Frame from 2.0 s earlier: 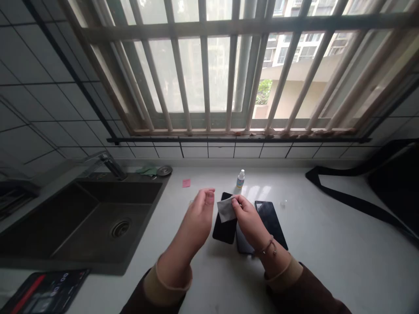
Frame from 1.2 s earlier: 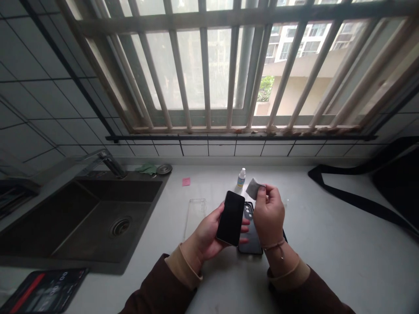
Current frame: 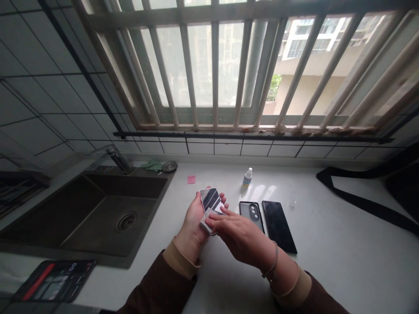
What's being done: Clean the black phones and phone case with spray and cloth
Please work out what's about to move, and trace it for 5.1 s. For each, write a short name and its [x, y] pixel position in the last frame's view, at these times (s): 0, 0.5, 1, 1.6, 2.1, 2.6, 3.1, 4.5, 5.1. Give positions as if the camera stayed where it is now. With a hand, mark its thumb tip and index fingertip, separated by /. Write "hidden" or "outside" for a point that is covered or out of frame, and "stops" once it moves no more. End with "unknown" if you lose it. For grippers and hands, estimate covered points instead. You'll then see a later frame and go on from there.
gray cleaning cloth: [211, 218] [246, 197] [225, 205] [223, 234] [227, 202] [217, 225] [239, 201] [237, 204] [217, 218]
black phone with silver edge: [213, 209] [220, 216] [223, 227] [215, 217] [218, 222] [209, 209] [204, 205] [206, 206] [200, 203]
left hand: [200, 192]/[212, 189] [213, 192]/[232, 198] [222, 199]/[234, 200] [213, 194]/[229, 200] [217, 196]/[231, 198] [203, 192]/[217, 195] [189, 188]/[197, 187] [191, 191]/[200, 194] [185, 190]/[195, 194]
right hand: [220, 232]/[207, 228] [258, 189]/[250, 191] [235, 209]/[223, 206] [231, 224]/[226, 231] [238, 204]/[229, 200] [227, 228]/[220, 228] [248, 194]/[245, 195] [246, 200]/[242, 199] [227, 225]/[221, 224]

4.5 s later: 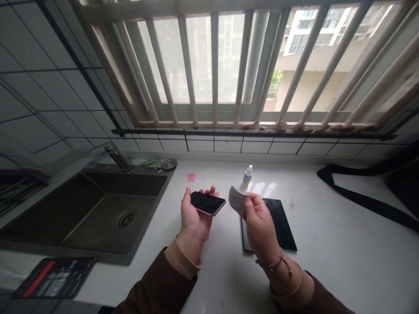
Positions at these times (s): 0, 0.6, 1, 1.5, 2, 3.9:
gray cleaning cloth: [237, 201] [217, 216] [250, 195] [232, 198] [219, 215] hidden
black phone with silver edge: [206, 203] [200, 201] [223, 222] [221, 219] [203, 203] [226, 229]
left hand: [190, 189]/[200, 192] [184, 187]/[194, 191] [216, 188]/[240, 206] [214, 191]/[226, 198] [191, 188]/[205, 185] [229, 201]/[247, 218]
right hand: [246, 198]/[242, 197] [227, 223]/[220, 221] [263, 191]/[256, 191] [239, 206]/[233, 201] [232, 225]/[222, 217] unknown

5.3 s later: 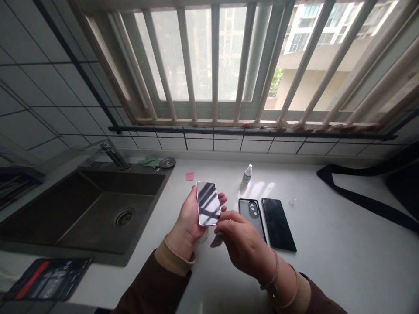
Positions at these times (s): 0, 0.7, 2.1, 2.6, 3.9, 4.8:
gray cleaning cloth: [217, 239] [229, 220] [223, 224] [223, 225] [248, 216] [238, 206]
black phone with silver edge: [208, 204] [222, 212] [222, 217] [222, 218] [218, 201] [218, 201]
black-rimmed translucent phone case: [251, 218] [251, 218] [251, 218] [251, 218] [257, 228] [251, 223]
left hand: [198, 187]/[218, 191] [215, 191]/[218, 197] [211, 206]/[214, 207] [210, 205]/[215, 209] [214, 204]/[211, 203] [227, 196]/[248, 203]
right hand: [225, 232]/[217, 235] [229, 206]/[227, 213] [227, 213]/[225, 216] [227, 215]/[225, 218] [261, 209]/[257, 209] [247, 195]/[242, 196]

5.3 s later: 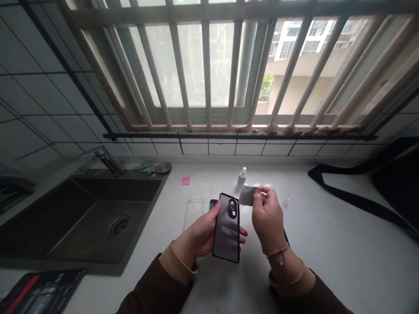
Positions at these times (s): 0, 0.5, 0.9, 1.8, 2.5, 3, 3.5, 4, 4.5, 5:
gray cleaning cloth: [247, 195] [226, 200] [223, 210] hidden [214, 214] [220, 215] [224, 208] [212, 224] [226, 200] [215, 214]
black-rimmed translucent phone case: [227, 229] [227, 231] [224, 226] [220, 225] [214, 216] [211, 214] [218, 223] [206, 206] [224, 224] [206, 206]
left hand: [220, 201]/[243, 219] [219, 202]/[243, 221] [218, 201]/[238, 211] [216, 198]/[237, 213] [210, 196]/[226, 202] [208, 194]/[224, 201] [217, 198]/[233, 203] [195, 190]/[216, 195] [219, 199]/[234, 202] [197, 190]/[217, 193]
right hand: [256, 191]/[254, 191] [232, 206]/[224, 200] [225, 210]/[216, 206] unknown

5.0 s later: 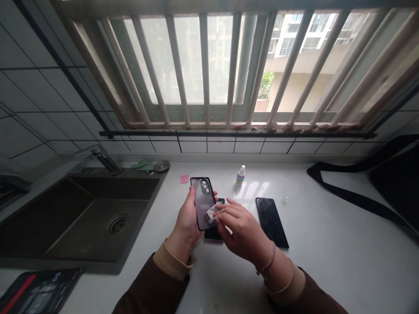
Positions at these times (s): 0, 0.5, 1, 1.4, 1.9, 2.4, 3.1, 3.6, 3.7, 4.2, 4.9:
gray cleaning cloth: [213, 213] [255, 190] [238, 195] [232, 192] [212, 207] [210, 213] [213, 213] [220, 220] [237, 201] [234, 198] [216, 214]
black-rimmed translucent phone case: [204, 204] [220, 233] [218, 230] [216, 225] [207, 207] [197, 203] [179, 202] [191, 202] [196, 205] [219, 240] [216, 239]
left hand: [195, 188]/[215, 192] [222, 207]/[231, 215] [221, 205]/[228, 212] [218, 201]/[225, 206] [201, 195]/[211, 193] [190, 191]/[202, 185] [169, 189]/[181, 191] [174, 184]/[197, 185] [181, 184]/[207, 185] [224, 203]/[244, 232] [214, 196]/[239, 222]
right hand: [219, 221]/[212, 222] [267, 188]/[257, 189] [247, 193]/[237, 195] [238, 202]/[232, 190] [222, 221]/[211, 212] [220, 227]/[209, 217] [221, 213]/[210, 211] [230, 205]/[223, 214] [245, 193]/[237, 196] [242, 195]/[235, 200] [225, 223]/[215, 221]

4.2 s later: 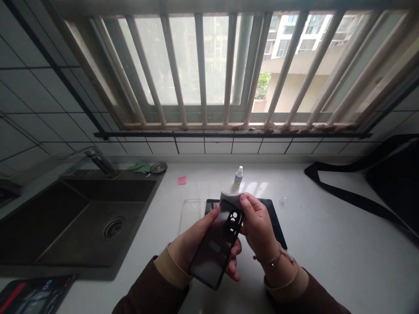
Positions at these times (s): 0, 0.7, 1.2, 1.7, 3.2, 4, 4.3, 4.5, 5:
gray cleaning cloth: [231, 200] [213, 217] [204, 264] [211, 250] [227, 215] [222, 257] [218, 219] [231, 216] [242, 218]
black-rimmed translucent phone case: [217, 243] [214, 243] [211, 218] [208, 211] [208, 211] [195, 205] [210, 207] [221, 215] [241, 221]
left hand: [221, 206]/[242, 235] [211, 198]/[237, 224] [208, 193]/[223, 204] [201, 191]/[206, 196] [199, 192]/[218, 195] [187, 190]/[200, 190] [211, 197]/[208, 191] [217, 203]/[217, 197] [229, 227]/[230, 220]
right hand: [240, 197]/[232, 202] [223, 226]/[212, 224] [212, 265]/[203, 270] [216, 253]/[210, 256] [236, 205]/[225, 203] [218, 233]/[209, 245] [225, 208]/[216, 214] [232, 200]/[227, 206] [245, 205]/[245, 213]

